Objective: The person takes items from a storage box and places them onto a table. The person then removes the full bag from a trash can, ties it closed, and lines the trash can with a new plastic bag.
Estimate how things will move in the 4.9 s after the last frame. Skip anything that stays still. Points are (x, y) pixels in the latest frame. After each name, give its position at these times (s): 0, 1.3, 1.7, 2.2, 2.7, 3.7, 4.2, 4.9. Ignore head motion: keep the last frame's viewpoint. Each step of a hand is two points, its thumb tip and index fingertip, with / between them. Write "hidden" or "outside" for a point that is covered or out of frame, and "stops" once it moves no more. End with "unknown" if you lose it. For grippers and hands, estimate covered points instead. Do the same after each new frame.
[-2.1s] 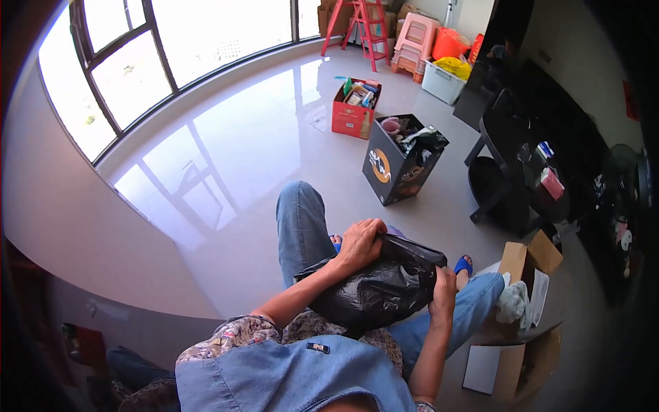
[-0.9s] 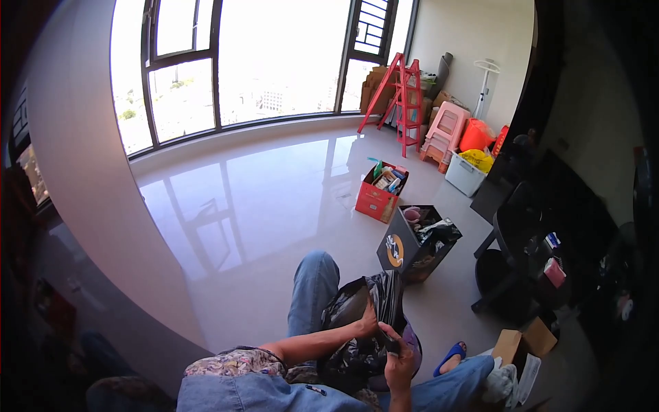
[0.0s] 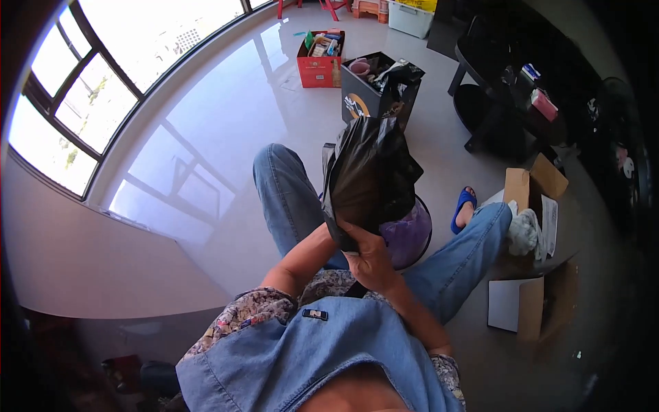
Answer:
black plastic bag: (371, 177) (352, 160) (350, 152) (322, 151) (304, 161) (343, 182) (356, 159) (309, 163)
purple drawstring trash bag: (407, 235) (407, 235) (407, 235) (407, 235) (407, 235) (407, 235) (407, 235) (395, 213)
left hand: (391, 219)/(396, 202) (356, 185)/(355, 166) (367, 145)/(362, 127) (340, 81)/(340, 63) (347, 71)/(351, 56) (379, 88)/(383, 74) (383, 194)/(388, 183) (266, 112)/(266, 114)
right hand: (342, 245)/(335, 218) (370, 226)/(364, 223) (369, 239)/(368, 238) (355, 258)/(357, 257) (348, 266)/(350, 261) (420, 189)/(417, 178) (416, 176)/(413, 159) (379, 249)/(397, 235)

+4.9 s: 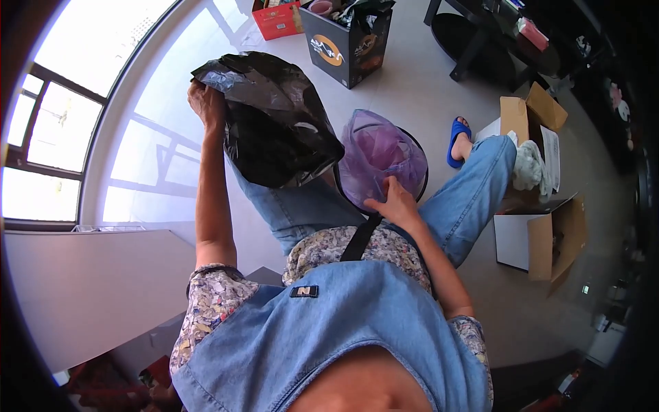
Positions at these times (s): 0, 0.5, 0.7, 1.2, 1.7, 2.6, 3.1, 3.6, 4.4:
black plastic bag: (273, 118) (275, 106) (282, 106) (319, 139) (290, 110) (311, 129) (312, 127) (318, 127) (319, 113)
purple drawstring trash bag: (381, 160) (386, 165) (416, 167) (419, 177) (389, 172) (444, 113) (451, 85) (440, 82) (425, 66)
left hand: (211, 76)/(213, 78) (213, 65)/(228, 61) (203, 56)/(222, 67) (306, 110)/(311, 104) (271, 82)/(267, 78) (346, 157)/(343, 159) (345, 158)/(335, 163) (350, 156)/(329, 162) (352, 131)/(336, 140)
right hand: (371, 201)/(389, 182) (443, 155)/(439, 173) (449, 133)/(436, 151) (419, 141)/(456, 101) (404, 161)/(405, 152) (521, 74)/(513, 70) (501, 55)/(501, 52) (478, 81)/(476, 80) (456, 76)/(455, 76)

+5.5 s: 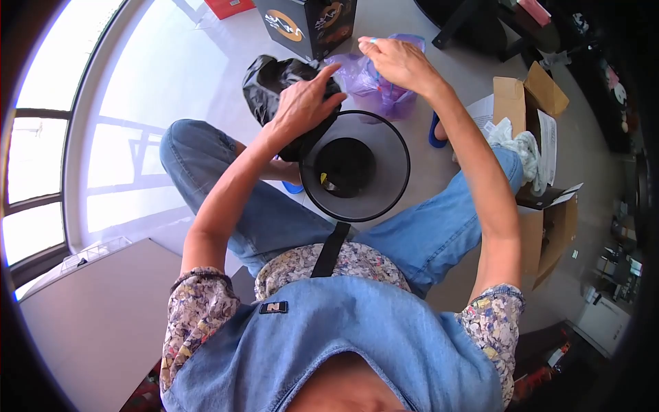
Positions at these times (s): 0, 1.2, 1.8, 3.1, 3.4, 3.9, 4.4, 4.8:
black plastic bag: (276, 91) (281, 71) (286, 57) (278, 46) (281, 43) (273, 53) (284, 73) (273, 41)
purple drawstring trash bag: (379, 82) (363, 62) (368, 62) (371, 64) (381, 64) (364, 57) (364, 70) (379, 64)
small yellow scrap: (323, 178) (323, 178) (344, 156) hidden hidden hidden hidden hidden
left hand: (344, 97)/(336, 65) (357, 60)/(340, 75) (354, 58)/(341, 73) (365, 58)/(356, 69) (365, 51)/(350, 70) (364, 42)/(350, 59) (306, 28)/(309, 28) (372, 52)/(379, 41)
right hand: (363, 44)/(364, 40) (335, 194)/(334, 197) (367, 156)/(357, 156) (399, 66)/(396, 53) (409, 65)/(408, 63) (375, 63)/(365, 50) (385, 47)/(384, 64) (409, 33)/(402, 53)

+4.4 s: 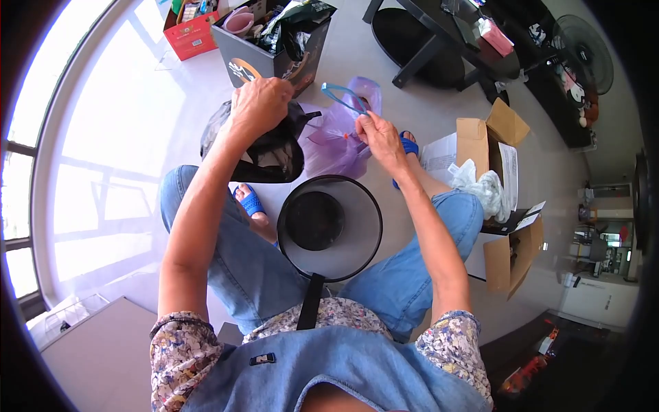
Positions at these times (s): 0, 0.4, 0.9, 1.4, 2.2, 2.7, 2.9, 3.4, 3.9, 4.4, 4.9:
black plastic bag: (263, 146) (250, 110) (295, 113) (286, 125) (278, 125) (275, 135) (276, 130) (281, 131) (281, 129) (275, 126) (276, 126)
purple drawstring trash bag: (340, 139) (357, 136) (377, 136) (373, 119) (352, 121) (349, 124) (351, 125) (353, 125) (352, 120) (354, 122) (357, 132)
left hand: (284, 98)/(286, 95) (349, 122)/(356, 109) (385, 121)/(380, 125) (376, 134)/(374, 132) (357, 112)/(344, 129) (353, 117)/(345, 128) (349, 112)/(341, 115) (358, 115)/(350, 122) (357, 120)/(356, 127) (355, 121)/(354, 128) (353, 119)/(348, 127)
right hand: (361, 115)/(359, 131) (387, 103)/(378, 123) (408, 102)/(396, 118) (408, 91)/(386, 79) (353, 144)/(349, 146) (359, 135)/(359, 136) (373, 113)/(365, 111) (354, 127)/(350, 127) (372, 78)/(377, 77) (384, 66)/(382, 70) (411, 85)/(399, 83)

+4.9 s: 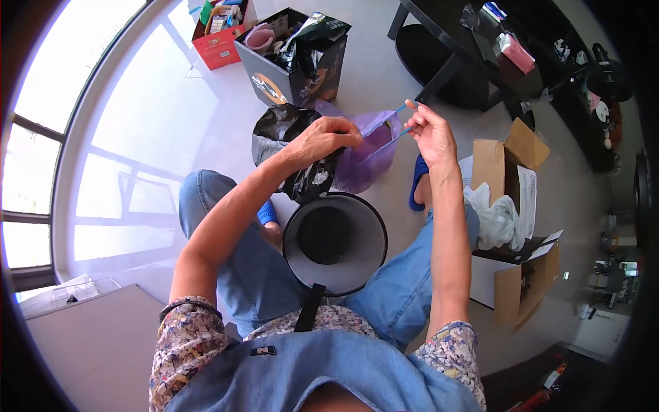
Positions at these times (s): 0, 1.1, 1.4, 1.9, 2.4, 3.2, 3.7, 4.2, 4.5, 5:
black plastic bag: (286, 142) (303, 162) (296, 140) (306, 145) (292, 107) (299, 139) (302, 137) (301, 136) (311, 146) (308, 140)
purple drawstring trash bag: (364, 151) (374, 152) (373, 155) (363, 144) (375, 154) (374, 164) stops
left hand: (358, 139)/(355, 146) (345, 120)/(340, 116) (382, 144)/(378, 133) (337, 70)/(332, 83) (377, 104)/(376, 98) (371, 129)/(367, 136) (378, 149)/(371, 143) (370, 135)/(369, 129) (361, 138)/(352, 145) (370, 150)/(368, 149)
right hand: (420, 106)/(410, 103) (406, 106)/(403, 101) (391, 109)/(391, 106) (414, 102)/(408, 101) (374, 111)/(369, 106) (404, 108)/(397, 117) (388, 118)/(389, 121) (398, 129)/(393, 130) (395, 132)/(386, 134) (405, 130)/(387, 122)

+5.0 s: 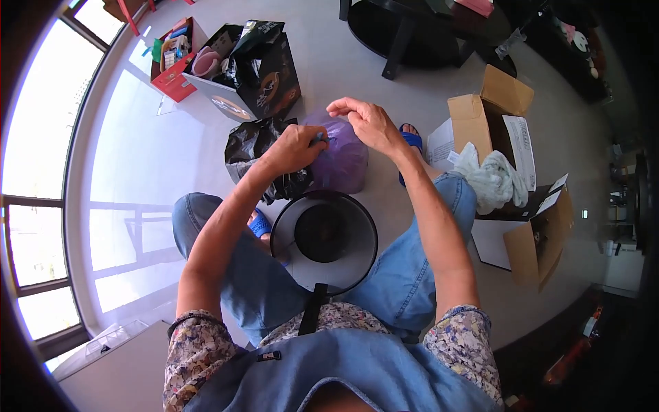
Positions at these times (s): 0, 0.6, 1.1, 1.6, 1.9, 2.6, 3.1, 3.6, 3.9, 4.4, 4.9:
black plastic bag: (259, 152) (249, 134) (253, 155) (253, 180) (254, 170) (255, 172) (254, 169) (255, 157) (256, 154) (254, 159) (243, 177)
purple drawstring trash bag: (338, 158) (325, 159) (323, 156) (321, 160) (326, 157) (328, 157) (329, 155) (334, 154) (330, 160) (322, 159) (318, 149)
left hand: (323, 145)/(322, 144) (308, 134)/(308, 130) (289, 162)/(283, 162) (317, 141)/(323, 141) (326, 150)/(324, 154) (313, 141)/(318, 146) (311, 157)/(316, 151) (313, 152)/(318, 142) (313, 148)/(312, 145) (313, 160)/(309, 158) (304, 163)/(302, 161)
right hand: (355, 114)/(334, 110) (328, 119)/(325, 119) (366, 128)/(366, 131) (338, 145)/(338, 149) (333, 141)/(327, 137) (332, 139)/(330, 141) (334, 158)/(329, 161) (317, 146)/(311, 144) (322, 143)/(319, 143) (338, 144)/(336, 144) (312, 163)/(309, 157)

